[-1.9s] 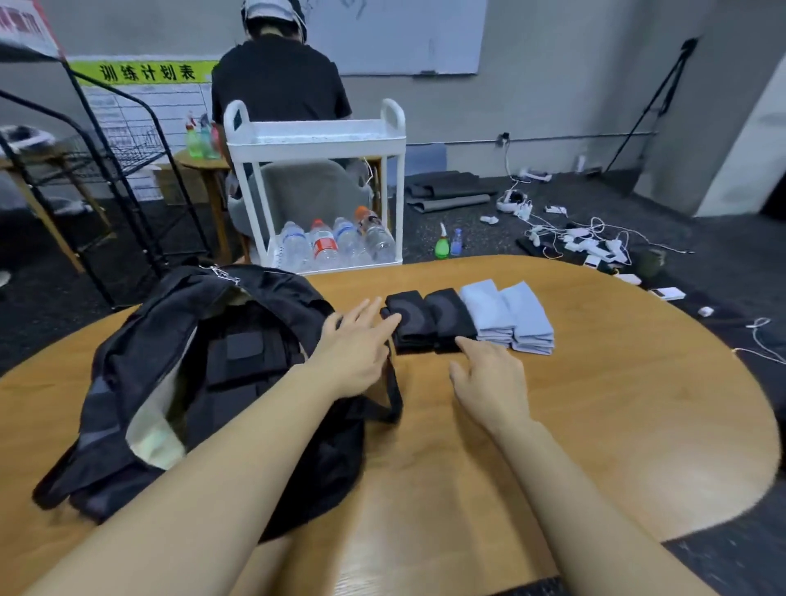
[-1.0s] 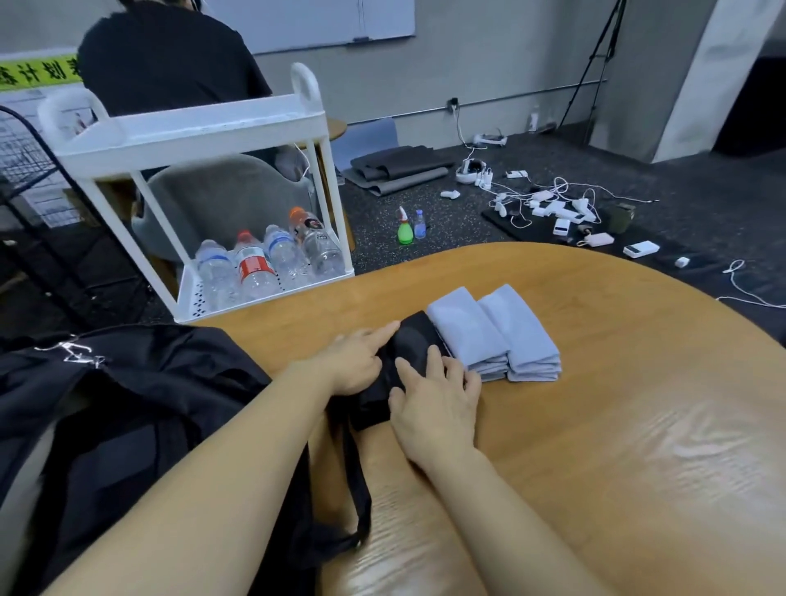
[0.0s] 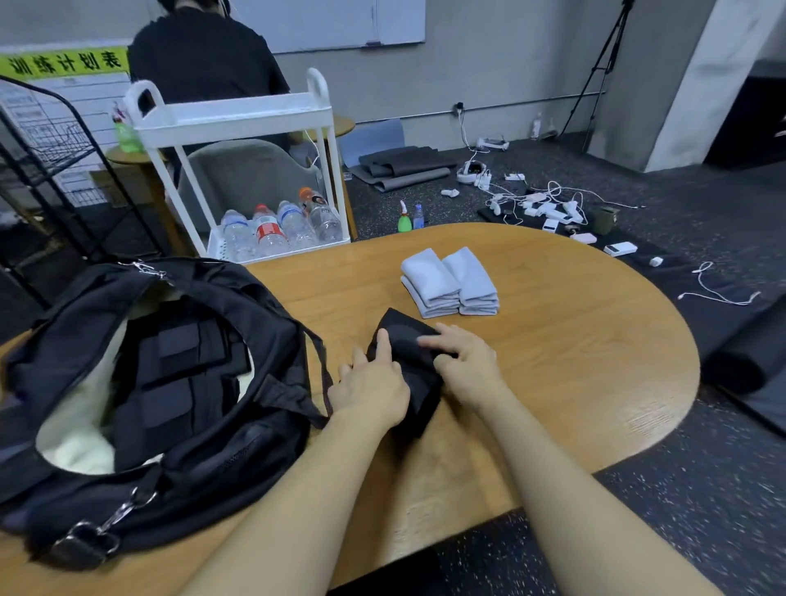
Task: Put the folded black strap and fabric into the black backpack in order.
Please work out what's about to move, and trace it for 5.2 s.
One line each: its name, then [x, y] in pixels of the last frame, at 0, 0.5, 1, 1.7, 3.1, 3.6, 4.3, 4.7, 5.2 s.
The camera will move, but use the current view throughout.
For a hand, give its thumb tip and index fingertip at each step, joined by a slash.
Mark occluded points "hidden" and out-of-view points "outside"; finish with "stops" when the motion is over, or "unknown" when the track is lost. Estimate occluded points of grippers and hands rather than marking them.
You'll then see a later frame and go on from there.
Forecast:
folded black fabric with gray arc: [418, 396] [399, 390] [404, 392] [400, 399] [365, 351] [172, 403] [175, 425] [180, 418] [157, 427]
folded black fabric with gray arc: hidden hidden [406, 425] [399, 417] [399, 417] [399, 417] [399, 417] [399, 417] [396, 409]
folded black fabric with gray arc: [407, 340] [413, 337] [387, 337] stops
left hand: [392, 361]/[381, 325] [386, 361]/[387, 330] [380, 371]/[358, 342] [373, 394]/[362, 394] [326, 344]/[289, 361] [124, 401]/[104, 382] [123, 443]/[138, 420] [129, 405]/[152, 398] [370, 391]/[366, 378]
right hand: [434, 358]/[412, 337] [421, 370]/[436, 335] [415, 371]/[425, 336] [417, 392]/[438, 369] [398, 329]/[405, 348] [207, 372]/[216, 390] [181, 416]/[185, 397] [239, 382]/[235, 373] [413, 383]/[448, 386]

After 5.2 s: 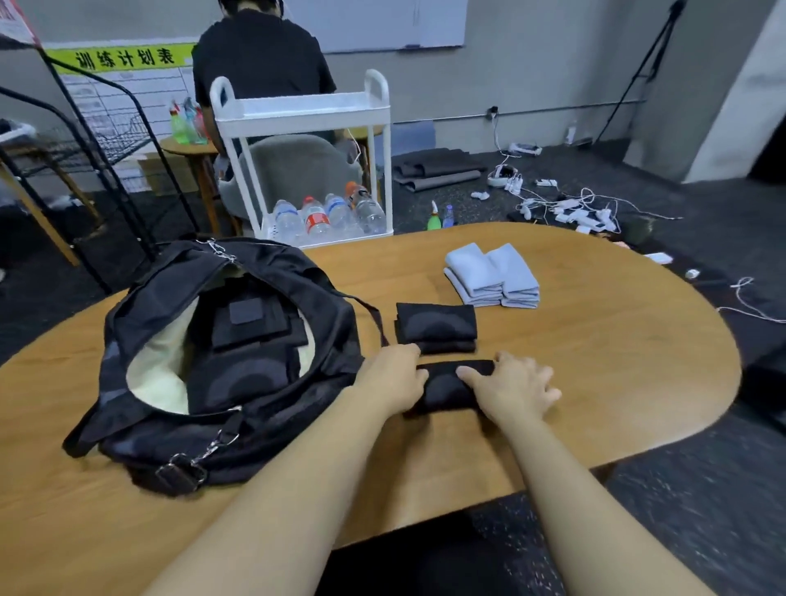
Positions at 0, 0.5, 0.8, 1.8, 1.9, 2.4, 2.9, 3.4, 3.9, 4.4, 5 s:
folded black fabric with gray arc: [447, 385] [453, 392] [458, 382] [242, 334] [242, 337] [245, 337] [242, 351] [236, 342] stops
folded black fabric with gray arc: [436, 322] [436, 322] [436, 322] [436, 322] [436, 322] [436, 322] [436, 322] [436, 322] [435, 324] [439, 321] [327, 299]
left hand: [423, 367]/[417, 356] [433, 380]/[417, 375] [438, 361]/[428, 360] [206, 317]/[196, 315] [206, 329]/[209, 326] [212, 326]/[218, 309] [231, 356]/[232, 321] [345, 312]/[350, 291] [415, 317]/[398, 305] [421, 314]/[412, 307] [295, 278]/[279, 267]
right hand: [463, 363]/[494, 370] [464, 373]/[495, 381] [474, 363]/[503, 361] [271, 305]/[287, 296] [270, 311]/[287, 301] [263, 305]/[272, 295] [249, 352]/[247, 332] [391, 311]/[390, 297] [455, 311]/[476, 327] [461, 314]/[474, 316] [353, 283]/[366, 289]

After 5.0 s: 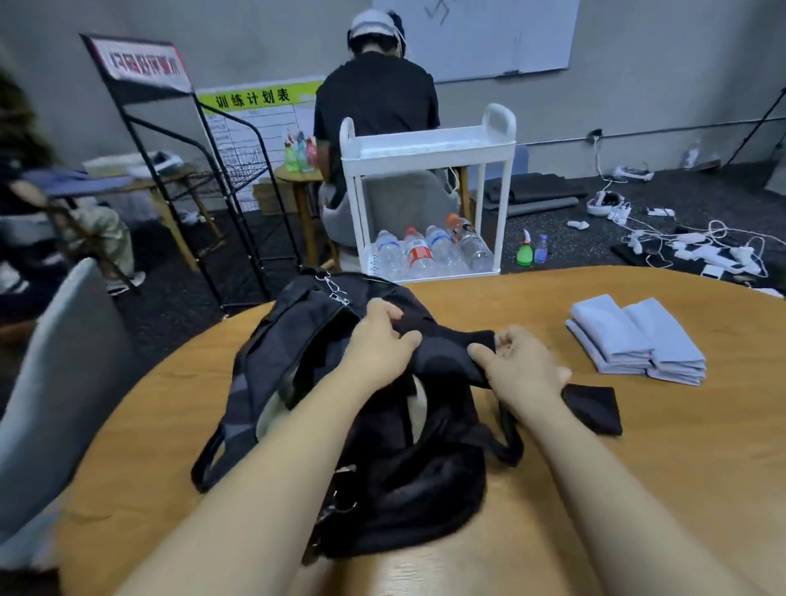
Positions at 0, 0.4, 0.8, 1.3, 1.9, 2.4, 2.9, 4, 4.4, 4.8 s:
folded black fabric with gray arc: [445, 354] [352, 342] [353, 358] [362, 357] [359, 354] [347, 356] stops
folded black fabric with gray arc: [593, 409] [593, 409] [593, 409] [593, 409] [593, 409] [593, 409] [593, 409] [558, 404] [567, 401] [544, 360]
left hand: [412, 328]/[396, 314] [314, 319]/[325, 316] [320, 338]/[323, 334] [342, 364]/[350, 337] [321, 324]/[343, 302] [317, 323]/[331, 297] [315, 318]/[341, 282] [527, 384]/[526, 378] [536, 379]/[531, 376] [507, 343]/[509, 321]
right hand: [473, 338]/[487, 346] [380, 316]/[386, 318] [373, 332]/[383, 335] [367, 344]/[378, 332] [364, 318]/[388, 338] [339, 336]/[367, 299] [333, 367]/[357, 332] [596, 396]/[608, 402] [611, 395]/[614, 394] [590, 356]/[596, 356]

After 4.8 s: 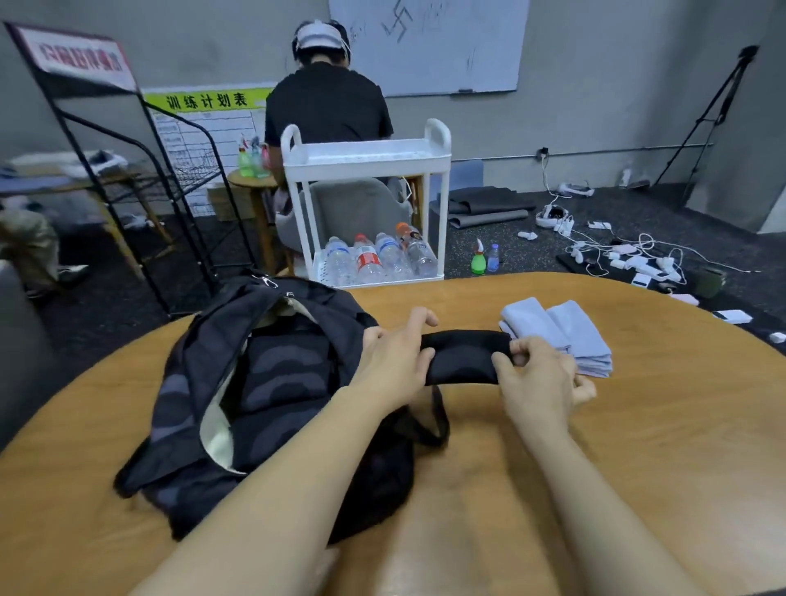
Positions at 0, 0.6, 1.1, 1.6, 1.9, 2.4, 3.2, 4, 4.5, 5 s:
folded black fabric with gray arc: [464, 356] [282, 319] [291, 329] [307, 335] [307, 336] [293, 338] hidden [266, 335] [281, 339] [281, 339]
black backpack: [280, 399] [280, 399] [280, 399] [280, 399] [279, 381] [295, 395] [310, 408] [322, 417] [335, 428] [255, 382]
left hand: [430, 341]/[432, 320] [253, 301]/[256, 285] [262, 317]/[273, 307] [300, 344]/[298, 312] [304, 349]/[301, 314] [293, 348]/[276, 313] [265, 341]/[276, 314] [223, 336]/[229, 277] [227, 378]/[231, 320] [230, 373]/[211, 326]
right hand: [505, 351]/[510, 351] [314, 300]/[317, 298] [305, 310]/[315, 311] [330, 319]/[338, 320] [342, 301]/[350, 309] [316, 372]/[312, 350] [278, 340]/[281, 330] [246, 364]/[262, 337] [227, 395]/[257, 358] [239, 419]/[257, 378]

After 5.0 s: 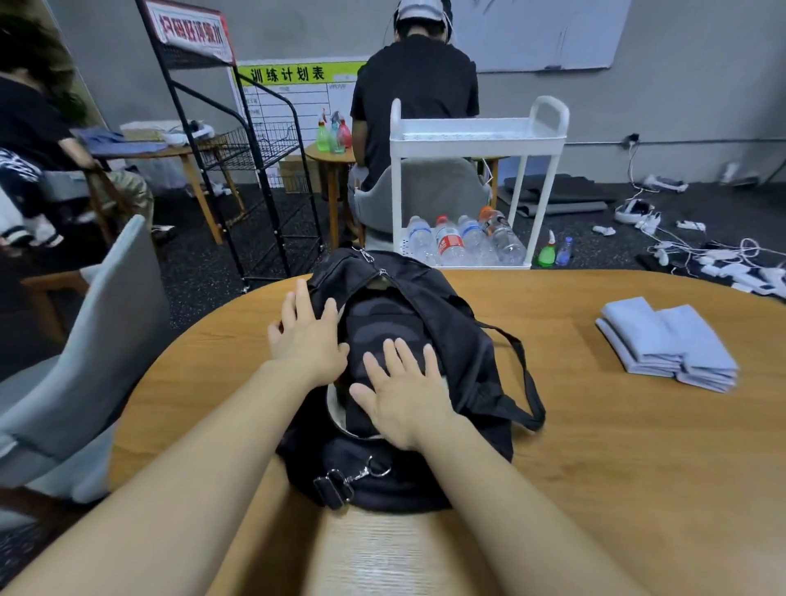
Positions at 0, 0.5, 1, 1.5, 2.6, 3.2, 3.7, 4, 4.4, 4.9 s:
folded light blue cloth: [641, 328] [641, 328] [639, 318] [630, 358] [586, 439] [584, 434] [586, 436] [591, 438] [620, 423] [466, 348]
folded light blue cloth: [645, 366] [645, 366] [640, 367] [636, 368] [619, 482] [606, 472] stops
folded light blue cloth stack: [700, 345] [700, 345] [685, 344] [666, 341] [551, 378] [581, 390] stops
left hand: [344, 340]/[328, 293] [509, 337]/[501, 295] [620, 322]/[624, 293] [646, 331]/[665, 316] [577, 419]/[544, 405] [563, 430]/[538, 426] [549, 424]/[545, 417] [564, 416]/[557, 413] [588, 394]/[579, 388] [432, 321]/[417, 295]
right hand: [358, 384]/[369, 347] [534, 350]/[549, 319] [655, 324]/[684, 313] [663, 344]/[688, 330] [620, 427]/[569, 385] [620, 443]/[633, 433] [623, 453]/[638, 441] [628, 453]/[644, 447] [643, 439]/[681, 464] [483, 350]/[509, 346]

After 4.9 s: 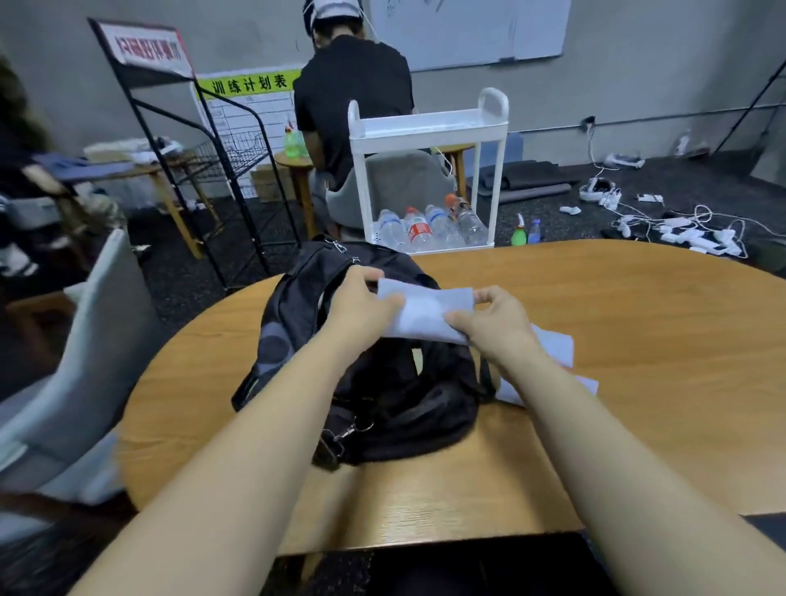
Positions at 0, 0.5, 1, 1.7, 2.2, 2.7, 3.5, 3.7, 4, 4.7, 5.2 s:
folded light blue cloth: [425, 311] [365, 361] stops
folded light blue cloth: [547, 391] [547, 391] [547, 391] [547, 391] [547, 389] [551, 393] [382, 301] [357, 305] [353, 318] [357, 315] [328, 320]
left hand: [393, 291]/[379, 271] [339, 352]/[320, 329] [341, 370]/[354, 340] [405, 347]/[412, 312] [508, 363]/[502, 369] [513, 379]/[504, 378] [349, 296]/[352, 279] [327, 302]/[328, 289] [326, 321]/[328, 307] [353, 334]/[354, 310] [400, 315]/[401, 289]
right hand: [438, 310]/[461, 306] [399, 349]/[411, 328] [389, 361]/[394, 364] [479, 343]/[474, 337] [568, 385]/[597, 394] [573, 393]/[592, 399] [407, 291]/[418, 281] [386, 290]/[393, 283] [379, 304]/[389, 297] [371, 325]/[381, 307] [440, 311]/[440, 309]

